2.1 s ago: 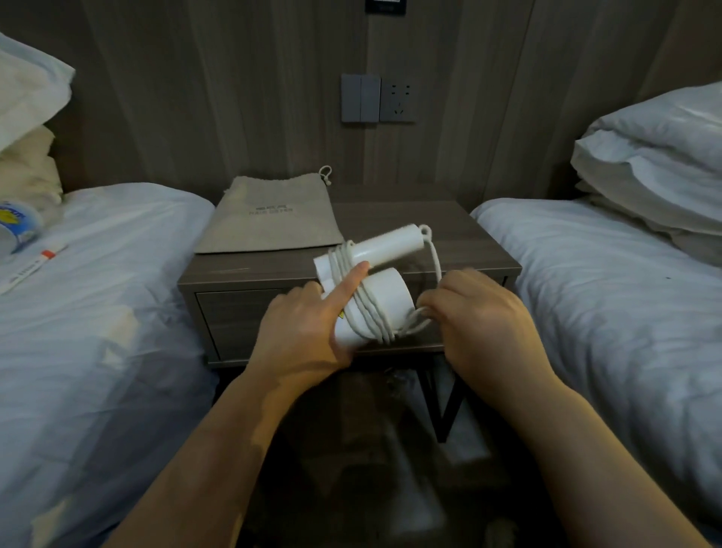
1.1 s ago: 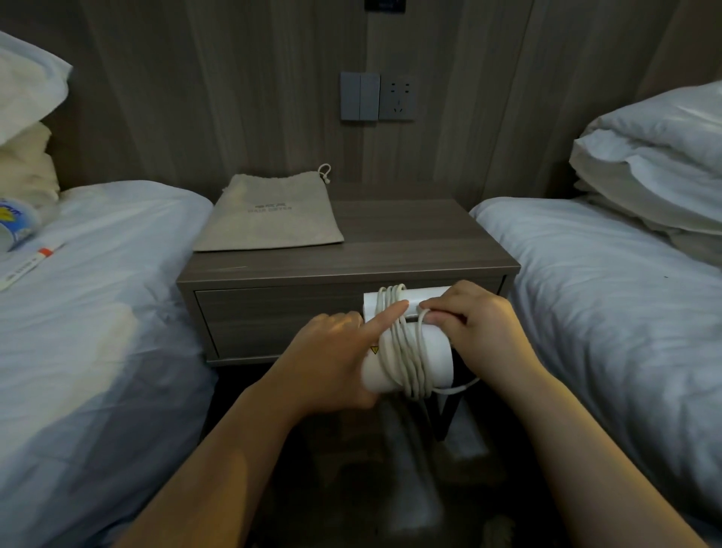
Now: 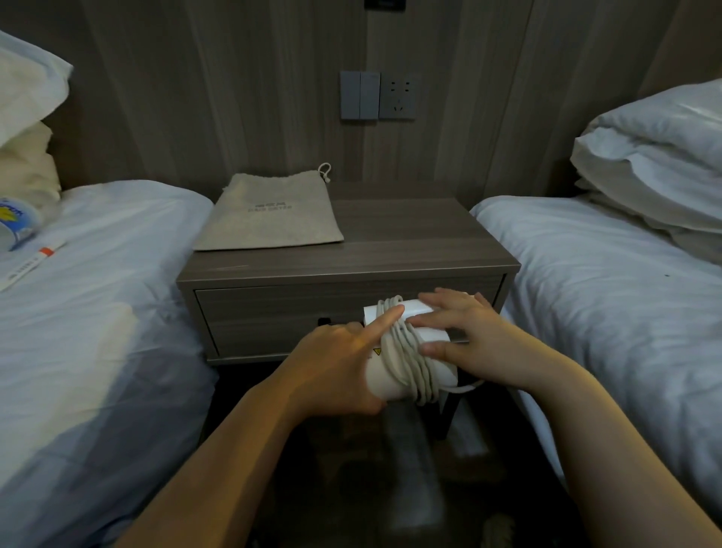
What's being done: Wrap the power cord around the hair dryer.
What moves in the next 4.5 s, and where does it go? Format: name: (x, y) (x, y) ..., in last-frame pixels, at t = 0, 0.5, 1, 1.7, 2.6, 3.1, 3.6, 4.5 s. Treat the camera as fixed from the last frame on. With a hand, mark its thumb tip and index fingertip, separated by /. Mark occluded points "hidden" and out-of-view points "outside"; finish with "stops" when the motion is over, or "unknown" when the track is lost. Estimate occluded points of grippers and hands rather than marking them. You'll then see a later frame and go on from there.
white hair dryer with power cord: (406, 353) (417, 379) (417, 338) (396, 315) (416, 212) (430, 193) (449, 239) (433, 272)
left hand: (392, 396)/(404, 295) (393, 397)/(434, 322) (366, 339)/(372, 261) (400, 311)/(363, 286) (334, 224)/(334, 219) (407, 279)/(424, 260) (355, 286)/(338, 303) (409, 281)/(429, 280)
right hand: (415, 349)/(399, 315) (418, 386)/(416, 330) (425, 336)/(430, 318) (410, 296)/(413, 308) (432, 194)/(424, 231) (458, 177)/(434, 216) (474, 216)/(467, 253) (445, 255)/(449, 284)

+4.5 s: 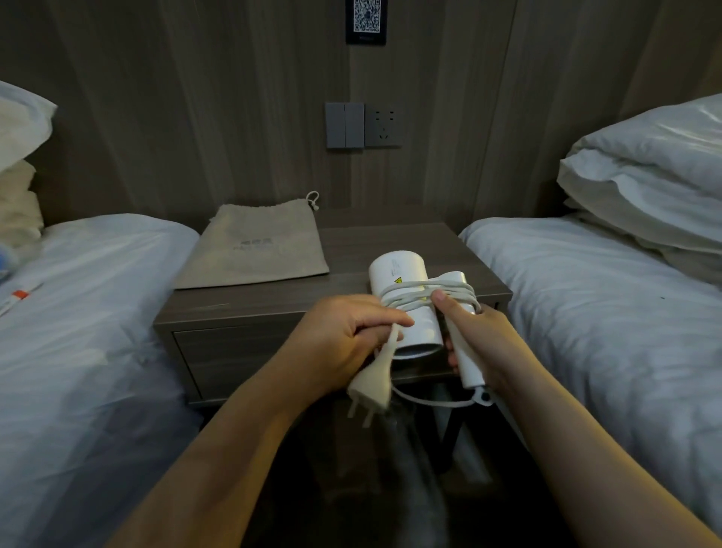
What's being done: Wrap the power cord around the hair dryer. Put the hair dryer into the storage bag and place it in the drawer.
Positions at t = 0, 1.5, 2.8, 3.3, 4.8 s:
white hair dryer with power cord: (420, 310) (386, 330) (371, 307) (392, 324) (463, 257)
beige drawstring storage bag: (256, 245) (256, 245) (256, 245) (256, 245) (330, 264)
left hand: (393, 322)/(415, 321) (390, 327)/(373, 332) (366, 304)/(342, 273) (387, 319)/(366, 283) (294, 261)/(279, 264)
right hand: (432, 289)/(438, 318) (388, 352)/(394, 326) (431, 318)/(423, 319) (420, 351)/(402, 320) (474, 274)/(467, 265)

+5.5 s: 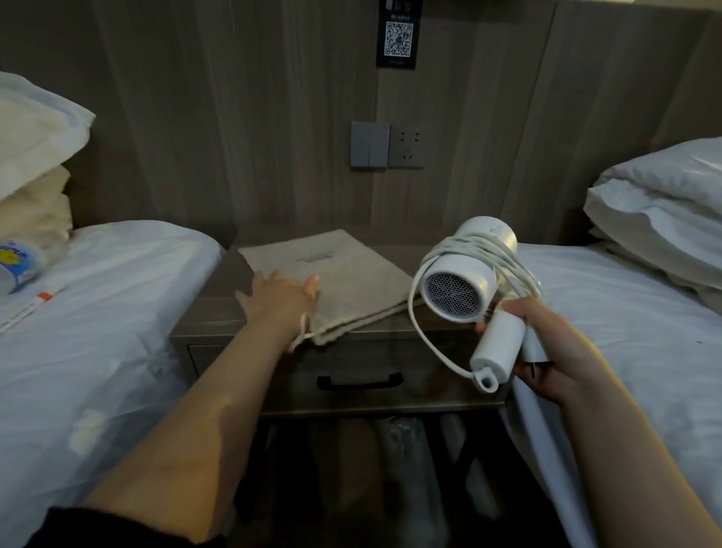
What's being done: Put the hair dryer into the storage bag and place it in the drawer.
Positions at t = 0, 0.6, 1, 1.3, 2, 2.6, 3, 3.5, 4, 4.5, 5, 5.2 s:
white hair dryer with power cord: (478, 282) (432, 315) (358, 347) (357, 327) (361, 325) (365, 312) (355, 306) (340, 299) (327, 303) (332, 306) (324, 293) (338, 271)
beige drawstring storage bag: (333, 280) (318, 278) (310, 266) (301, 255) (311, 259) (321, 261) (338, 262) (337, 260) (335, 257) (336, 259) (345, 263) (348, 273)
left hand: (314, 278)/(294, 290) (333, 306)/(328, 327) (315, 280)/(321, 284) (305, 264)/(309, 268) (324, 275)/(326, 282) (323, 294)/(320, 302) (325, 294)/(323, 294) (316, 284)/(314, 288) (302, 296)/(297, 288) (336, 308)/(299, 272) (304, 290)/(295, 287) (299, 252)/(292, 258)
right hand: (494, 303)/(489, 295) (453, 343)/(439, 338) (396, 366)/(375, 361) (387, 331)/(381, 342) (377, 320)/(374, 321) (377, 287)/(382, 292) (367, 278)/(366, 284) (363, 285)/(360, 296) (365, 295)/(363, 309) (368, 320)/(398, 271) (389, 310)/(399, 317) (400, 268)/(406, 284)

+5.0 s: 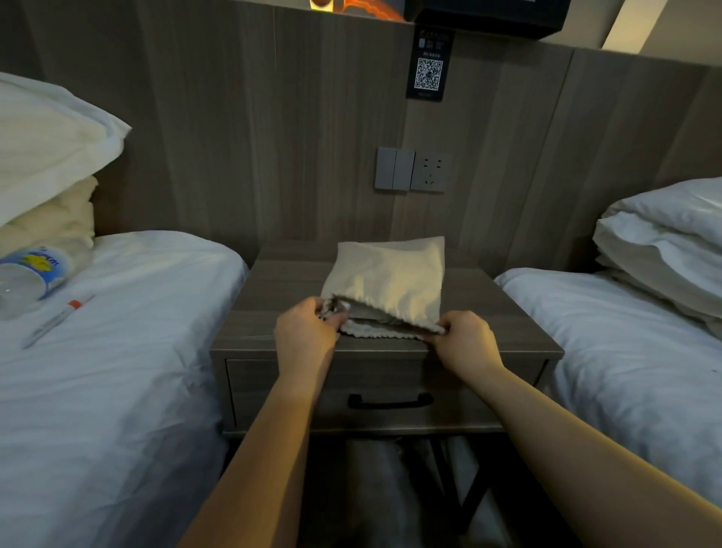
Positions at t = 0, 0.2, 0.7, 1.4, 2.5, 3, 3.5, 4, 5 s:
white hair dryer with power cord: (363, 312) (388, 291) hidden hidden hidden hidden hidden hidden hidden
beige drawstring storage bag: (387, 284) (399, 294) (464, 319) (422, 455) (512, 547) (438, 539) (512, 522) (442, 495) outside
left hand: (345, 308)/(333, 304) (351, 272)/(342, 277) (378, 216)/(395, 210) (376, 364)/(385, 372) (481, 509)/(467, 474) (467, 456)/(465, 450) (429, 435)/(427, 446) (403, 398)/(419, 425) (475, 479)/(482, 464)
right hand: (424, 331)/(432, 337) (442, 290)/(448, 307) (576, 196)/(559, 219) (537, 416)/(548, 432) (551, 357)/(563, 389) (498, 459)/(480, 447) (508, 409)/(521, 435) (521, 428)/(539, 462) (523, 391)/(524, 426)

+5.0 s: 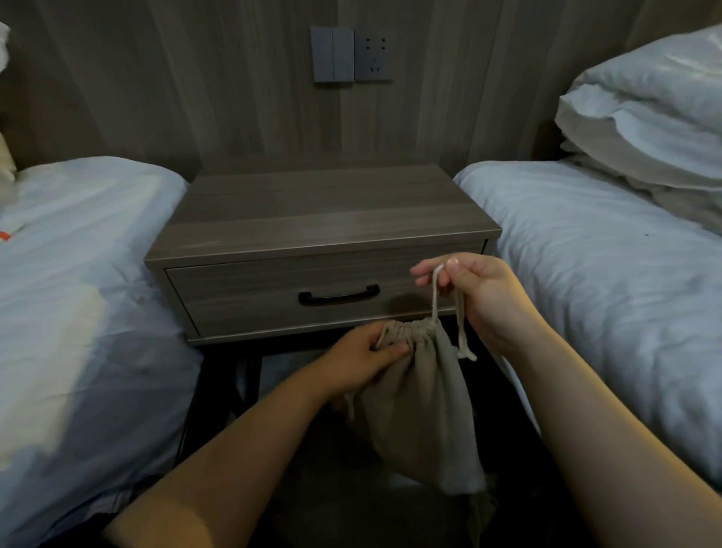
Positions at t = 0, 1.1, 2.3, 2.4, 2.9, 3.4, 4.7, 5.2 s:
beige drawstring storage bag: (423, 407) (374, 359) (377, 370) (383, 360) (424, 310) (424, 292) (371, 297) (341, 305)
wooden nightstand drawer with black handle: (336, 289) (336, 289) (336, 289) (336, 289) (341, 291) (337, 331) (353, 388) (353, 388)
left hand: (406, 343)/(415, 332) (355, 323)/(365, 328) (367, 281)/(376, 298) (341, 261)/(360, 274) (327, 314)/(331, 292) (328, 267)/(333, 284) (322, 296)/(332, 294) (313, 303)/(307, 305)
right hand: (442, 259)/(438, 287) (395, 289)/(393, 285) (399, 303)/(396, 301) (417, 291)/(411, 286) (478, 263)/(474, 268) (482, 250)/(474, 258) (414, 264)/(406, 268) (381, 293)/(392, 283)

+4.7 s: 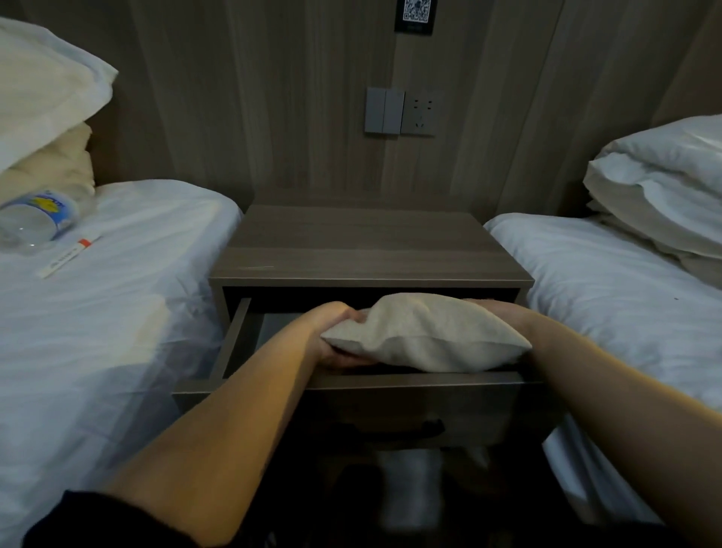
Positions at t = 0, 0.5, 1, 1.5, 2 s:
beige drawstring storage bag: (429, 333) (387, 337) (411, 344) (411, 344) hidden
wooden nightstand drawer with black handle: (389, 418) (389, 418) (389, 418) (388, 391) (375, 328)
left hand: (366, 327)/(375, 326) (351, 332)/(343, 334) (416, 362)/(413, 353) (396, 361)/(392, 350) (382, 305)/(369, 246)
right hand: (452, 305)/(445, 309) (416, 329)/(425, 321) (420, 345)/(417, 338) (434, 366)/(424, 353) (409, 321)/(419, 262)

